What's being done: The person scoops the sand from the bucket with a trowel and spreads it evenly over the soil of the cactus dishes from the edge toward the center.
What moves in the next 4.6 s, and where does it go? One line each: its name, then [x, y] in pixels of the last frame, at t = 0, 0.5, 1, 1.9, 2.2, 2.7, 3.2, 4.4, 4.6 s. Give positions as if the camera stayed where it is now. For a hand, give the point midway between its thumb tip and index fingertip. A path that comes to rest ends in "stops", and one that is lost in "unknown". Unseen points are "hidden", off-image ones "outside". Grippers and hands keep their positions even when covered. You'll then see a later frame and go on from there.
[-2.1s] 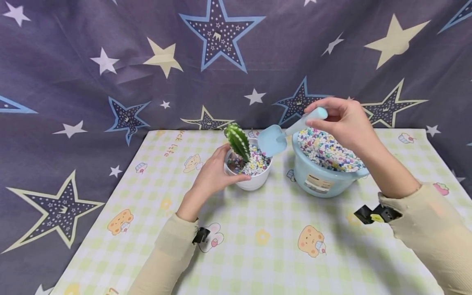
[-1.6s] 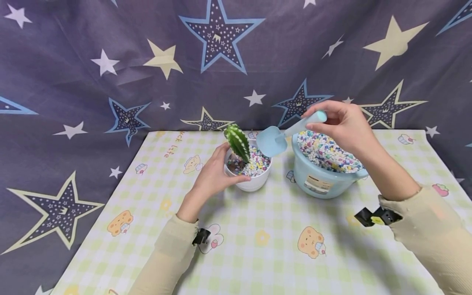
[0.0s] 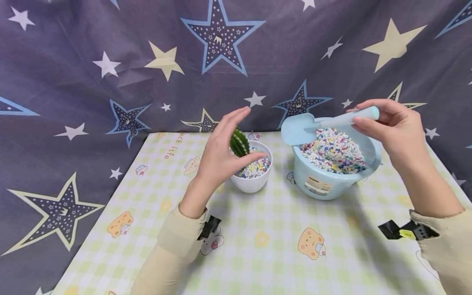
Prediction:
light blue plastic trowel: [327, 123] [346, 124] [363, 127] [383, 136] [390, 140] [397, 143] [396, 146] [357, 164] [356, 163]
left hand: [252, 133] [272, 136] [288, 140] [299, 148] stops
right hand: [347, 115] [369, 114] [389, 118] [414, 125] [421, 124] [432, 123] [420, 117] [375, 163] [374, 159]

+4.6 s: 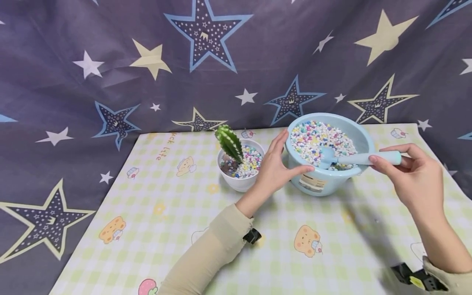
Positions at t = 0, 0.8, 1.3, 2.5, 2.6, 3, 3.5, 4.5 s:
light blue plastic trowel: [350, 160] [347, 150] [353, 150] [365, 148] [366, 148] [367, 148] [365, 147] [355, 144]
right hand: [367, 155] [368, 139] [375, 141] [393, 142] [394, 142] [397, 143] [394, 142] [381, 139]

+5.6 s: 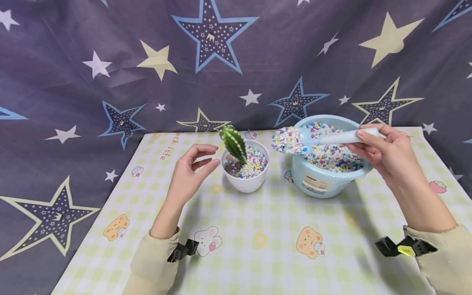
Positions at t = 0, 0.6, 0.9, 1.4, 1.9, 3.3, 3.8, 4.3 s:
light blue plastic trowel: [325, 140] [305, 141] [297, 145] [292, 146] [287, 147] [284, 150] stops
left hand: [212, 156] [226, 158] [227, 160] stops
right hand: [351, 132] [330, 129] [322, 130] [315, 129] [307, 130] [304, 131] [302, 132] [300, 132]

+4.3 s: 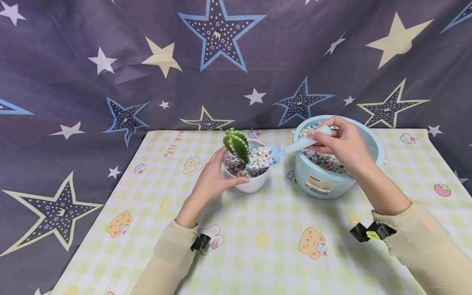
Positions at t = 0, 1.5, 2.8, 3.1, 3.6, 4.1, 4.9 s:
right hand: [306, 132] [303, 133] [301, 131] [301, 132] [299, 132] [295, 130] [312, 125]

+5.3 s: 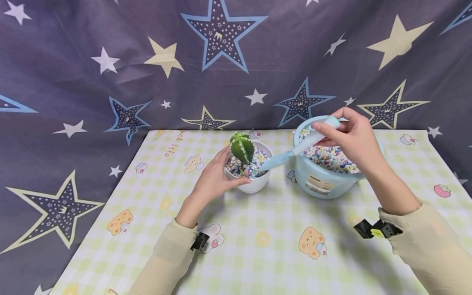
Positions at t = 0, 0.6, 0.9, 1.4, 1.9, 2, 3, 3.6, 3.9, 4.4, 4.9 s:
light blue plastic trowel: [297, 150] [300, 137] [312, 132] [343, 122] [371, 120] [377, 120] [401, 133] [396, 141] [391, 149] [376, 154] [374, 149]
left hand: [234, 161] [234, 161] [233, 154] [237, 137] [271, 136] [277, 137] [305, 150] stops
right hand: [312, 126] [316, 120] [334, 115] [373, 111] [406, 108] [411, 107] [425, 100] [417, 110] [412, 127] [402, 141] [391, 135]

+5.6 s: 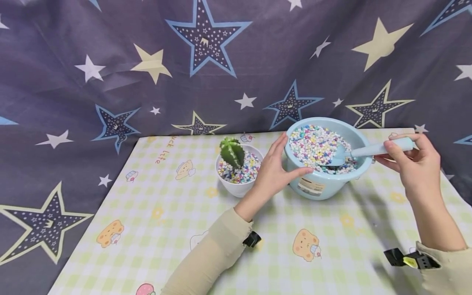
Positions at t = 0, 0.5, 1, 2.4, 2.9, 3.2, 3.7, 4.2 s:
light blue plastic trowel: [363, 152] [363, 151] [367, 150] [352, 147] [335, 147] [327, 148] [314, 144] [299, 144]
right hand: [380, 140] [385, 142] [395, 143] [380, 140] [363, 140] [355, 139] [340, 134] [323, 131]

